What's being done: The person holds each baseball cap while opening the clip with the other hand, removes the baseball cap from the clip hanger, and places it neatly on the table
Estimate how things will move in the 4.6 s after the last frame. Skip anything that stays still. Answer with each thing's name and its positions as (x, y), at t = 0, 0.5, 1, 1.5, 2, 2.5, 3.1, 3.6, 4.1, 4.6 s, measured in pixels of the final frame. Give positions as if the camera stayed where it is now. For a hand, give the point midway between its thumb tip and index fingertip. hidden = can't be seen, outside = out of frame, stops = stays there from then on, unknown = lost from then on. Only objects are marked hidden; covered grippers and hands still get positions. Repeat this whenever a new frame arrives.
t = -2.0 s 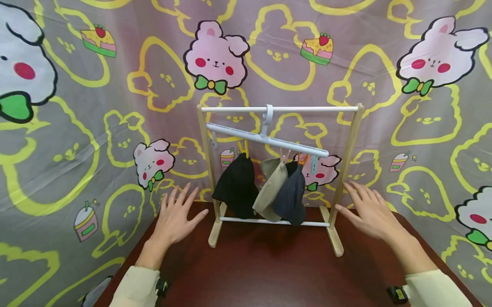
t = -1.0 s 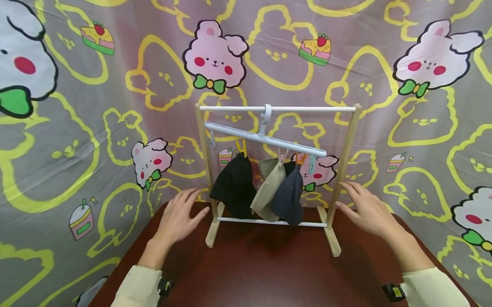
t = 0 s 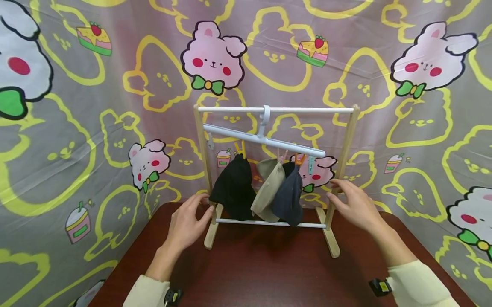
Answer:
left hand: (211, 204) (225, 208) (239, 215) (253, 218) (266, 218) (270, 217) (273, 216) (273, 215) (272, 213) (270, 205)
right hand: (328, 188) (323, 184) (318, 182) (315, 179) (312, 178) (304, 177) (302, 166) stops

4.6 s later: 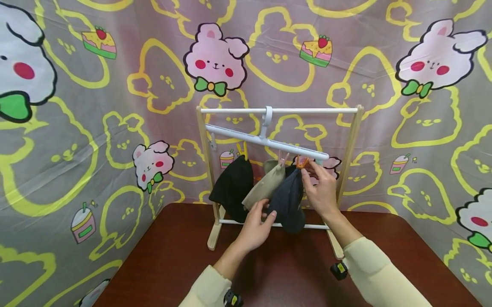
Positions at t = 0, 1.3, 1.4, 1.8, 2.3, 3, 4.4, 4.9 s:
left hand: (273, 206) (275, 209) (275, 209) (276, 210) (273, 208) (265, 205) (258, 206) (257, 209)

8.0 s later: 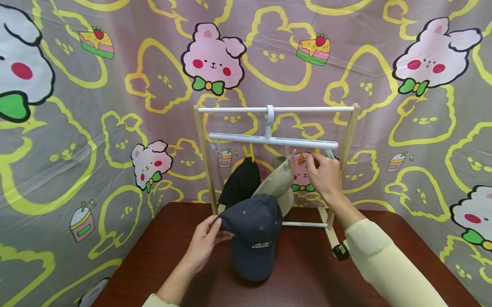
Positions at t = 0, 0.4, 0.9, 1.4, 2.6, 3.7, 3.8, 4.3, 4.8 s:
navy baseball cap: (254, 233) (239, 234) (223, 236) (211, 238) (197, 240) stops
left hand: (226, 220) (211, 221) (191, 224) (178, 227) (172, 230) (233, 218) (237, 217) (254, 212) (261, 206)
right hand: (311, 162) (310, 159) (311, 159) (310, 160) (310, 163) (302, 160) (301, 160) (297, 157) (296, 153)

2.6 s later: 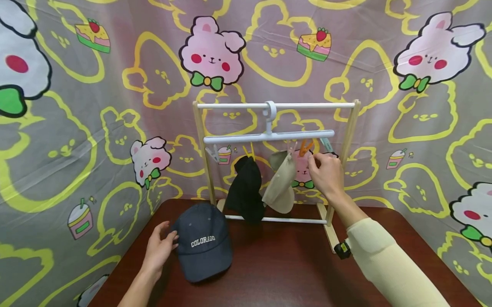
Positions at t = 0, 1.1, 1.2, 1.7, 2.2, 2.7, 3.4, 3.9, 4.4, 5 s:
beige baseball cap: (281, 184) (281, 184) (281, 184) (281, 184) (281, 184) (277, 186) (278, 190) (270, 189) (265, 190) (265, 191)
left hand: (171, 227) (232, 215) (236, 214) (254, 209) (260, 203) (260, 195) (264, 200) (256, 199) (251, 194) (249, 195)
right hand: (310, 161) (302, 157) (300, 157) (297, 154) (296, 150) (294, 150) (288, 153) stops

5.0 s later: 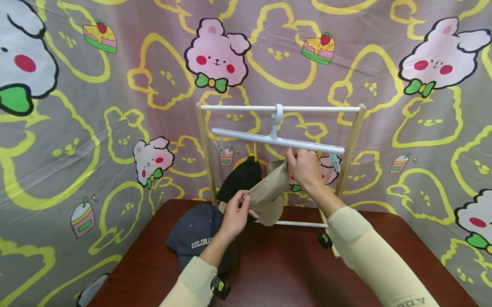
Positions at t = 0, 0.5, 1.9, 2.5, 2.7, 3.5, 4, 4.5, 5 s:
beige baseball cap: (269, 193) (268, 194) (276, 214) (282, 223) (287, 226) (305, 238) (299, 242) stops
left hand: (252, 196) (252, 197) (257, 212) (264, 219) (268, 221) (289, 238) (278, 243) (252, 223) (236, 200)

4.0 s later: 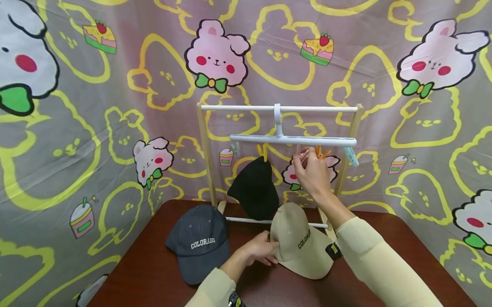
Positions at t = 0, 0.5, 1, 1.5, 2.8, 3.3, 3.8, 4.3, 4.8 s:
black baseball cap: (255, 189) (255, 189) (255, 189) (256, 191) (251, 196) (251, 196) (246, 195) (240, 195) (240, 195)
left hand: (278, 243) (252, 223) (236, 200) (236, 197) (235, 201) (236, 202) (229, 198) (220, 191) (220, 192)
right hand: (298, 155) (299, 159) (292, 165) (289, 157) (259, 156) (258, 156) (261, 158) stops

